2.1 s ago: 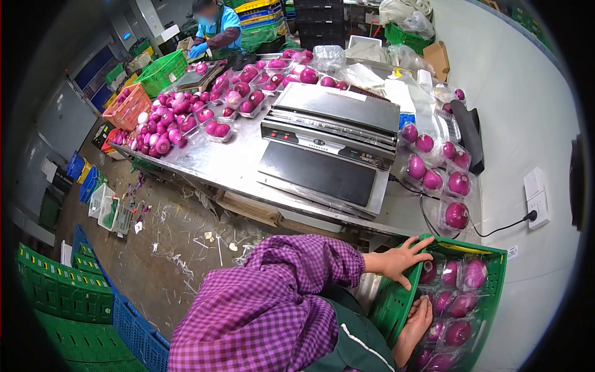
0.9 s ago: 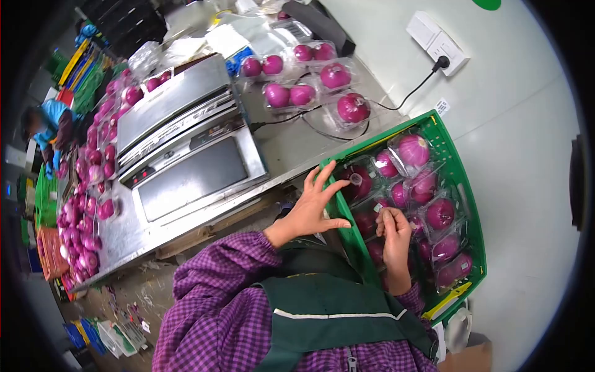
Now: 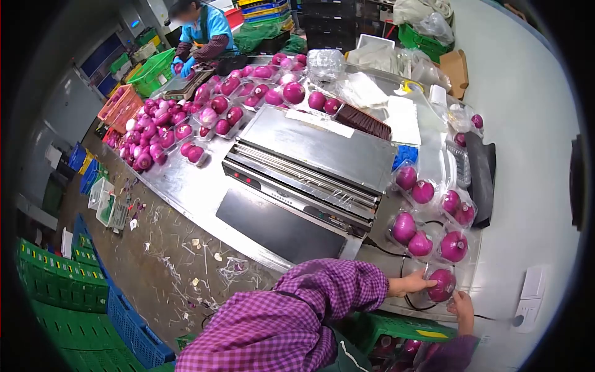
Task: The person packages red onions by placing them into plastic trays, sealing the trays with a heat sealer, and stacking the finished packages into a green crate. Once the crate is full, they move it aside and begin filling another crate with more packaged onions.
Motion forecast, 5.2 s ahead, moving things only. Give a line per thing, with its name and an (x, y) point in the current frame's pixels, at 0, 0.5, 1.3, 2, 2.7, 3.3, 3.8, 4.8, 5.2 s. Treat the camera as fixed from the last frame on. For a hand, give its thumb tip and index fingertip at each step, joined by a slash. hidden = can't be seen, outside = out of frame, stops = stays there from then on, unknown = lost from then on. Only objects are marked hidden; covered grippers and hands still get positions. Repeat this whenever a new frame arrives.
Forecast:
clear pack with one red onion: (440, 285) (453, 356) (406, 358) (407, 355) (407, 355) (407, 354) (407, 353) (404, 346) (393, 339)
left hand: (437, 282)/(429, 271) (417, 366)/(433, 350) (376, 367)/(397, 360) (393, 367)/(397, 358) (391, 366)/(398, 359) (387, 366)/(398, 358) (386, 366)/(398, 358) (386, 366)/(403, 361) (388, 365)/(409, 365)
right hand: (455, 291)/(453, 294) (460, 366)/(474, 348) unknown

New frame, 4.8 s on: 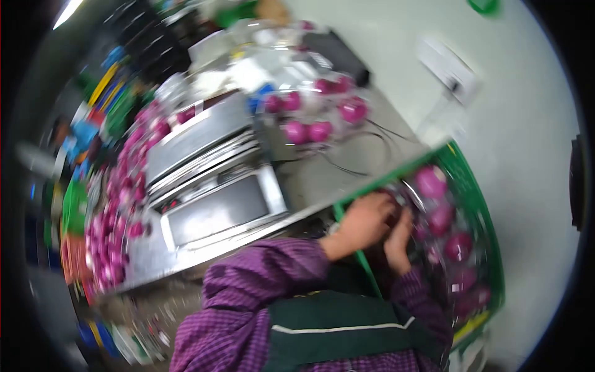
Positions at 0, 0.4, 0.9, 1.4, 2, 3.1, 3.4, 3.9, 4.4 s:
clear pack with one red onion: (394, 206) (384, 211) hidden hidden hidden (380, 209) stops
clear pack with one red onion: (352, 110) (352, 110) (352, 110) (352, 110) (354, 108) (397, 250) (397, 253) (397, 251) (394, 245)
left hand: (384, 226)/(391, 209) (389, 226)/(404, 207) (384, 229)/(395, 204) (392, 233)/(399, 211) (391, 234)/(401, 206) (383, 225)/(396, 206) (388, 263)/(402, 235) (384, 263)/(404, 237) (387, 256)/(405, 234)
right hand: (407, 208)/(397, 204) (412, 217)/(409, 212) (388, 129)/(385, 124) (381, 107)/(379, 115) (380, 99)/(380, 104) (431, 246)/(422, 240) (430, 242)/(417, 235) (430, 261)/(425, 254) (380, 155)/(378, 148)

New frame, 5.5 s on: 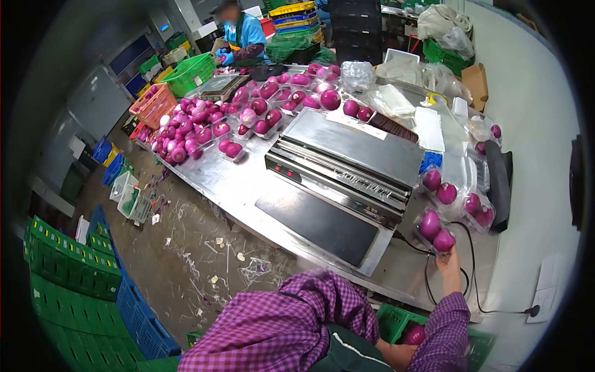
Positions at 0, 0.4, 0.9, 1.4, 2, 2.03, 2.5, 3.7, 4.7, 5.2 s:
clear pack with two red onions: (436, 232) (435, 228) (435, 224) (442, 225) (477, 229) (483, 239) outside outside stops
clear pack with two red onions: (478, 209) (478, 209) (478, 209) (478, 209) (478, 209) (478, 209) (478, 209) (478, 209) (477, 204) (526, 293)
clear pack with two red onions: (439, 186) (439, 186) (439, 186) (439, 186) (439, 186) (439, 186) (439, 186) (439, 186) (434, 189) (430, 198)
left hand: (418, 370)/(433, 367) (419, 368)/(434, 364) (419, 366)/(433, 361) (418, 367)/(432, 362) (393, 371)/(406, 370) (392, 370)/(408, 369) outside outside/(414, 369) (449, 179)/(446, 176) (443, 203)/(445, 198)
right hand: (455, 243)/(446, 247) (453, 239)/(446, 244) (450, 236)/(446, 237) (460, 238)/(451, 239) (499, 256)/(495, 243) (505, 266)/(500, 252) outside outside (489, 211)/(489, 216) (542, 310)/(545, 304)

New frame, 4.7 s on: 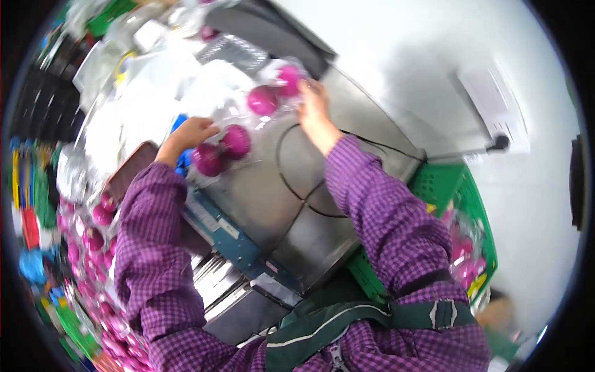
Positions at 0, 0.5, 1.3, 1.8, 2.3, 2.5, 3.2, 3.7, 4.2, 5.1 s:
clear pack with two red onions: (276, 90) (497, 207) (431, 295) (439, 304) (444, 318) (446, 325) (441, 305) (439, 304) hidden hidden
clear pack with two red onions: (221, 151) (232, 176) (387, 187) (442, 303) (452, 323) (453, 321) (442, 306) (444, 305) hidden hidden
left hand: (217, 129)/(212, 125) (246, 168)/(241, 146) (388, 172)/(337, 120) (461, 304)/(455, 286) (474, 324)/(470, 320) (463, 323)/(466, 312) (431, 312)/(446, 308) (430, 310)/(443, 305) (417, 353)/(423, 346) outside
right hand: (300, 81)/(306, 79) (533, 201)/(527, 167) (454, 288)/(446, 284) (453, 306)/(452, 297) (461, 338)/(460, 326) (465, 339)/(463, 328) (452, 317)/(453, 317) (448, 319)/(452, 315) (439, 326)/(448, 313) (389, 311)/(406, 297)

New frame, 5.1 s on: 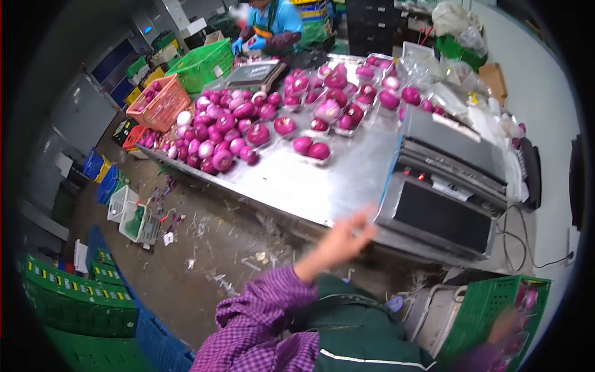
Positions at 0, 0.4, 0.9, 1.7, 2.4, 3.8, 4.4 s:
left hand: (371, 232)/(372, 211) (374, 247)/(379, 242) (367, 274)/(367, 269) (376, 294)/(376, 283) (372, 293)/(372, 283) (374, 285)/(374, 277) (372, 287)/(372, 279)

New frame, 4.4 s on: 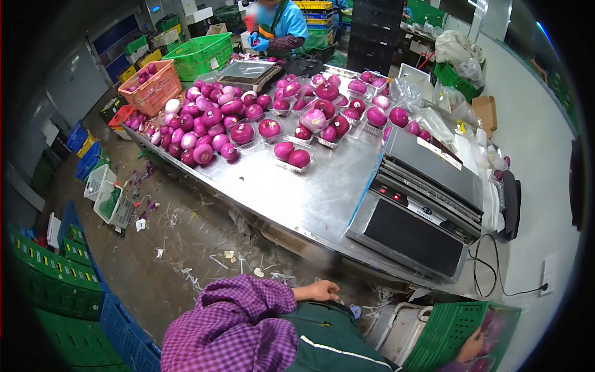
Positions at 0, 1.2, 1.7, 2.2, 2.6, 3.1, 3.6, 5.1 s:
left hand: (336, 298)/(337, 290) (257, 166)/(250, 148) (300, 304)/(294, 298) (338, 314)/(329, 311) (344, 314)/(344, 306) (330, 301)/(329, 292) (330, 303)/(331, 292) (359, 316)/(365, 311)

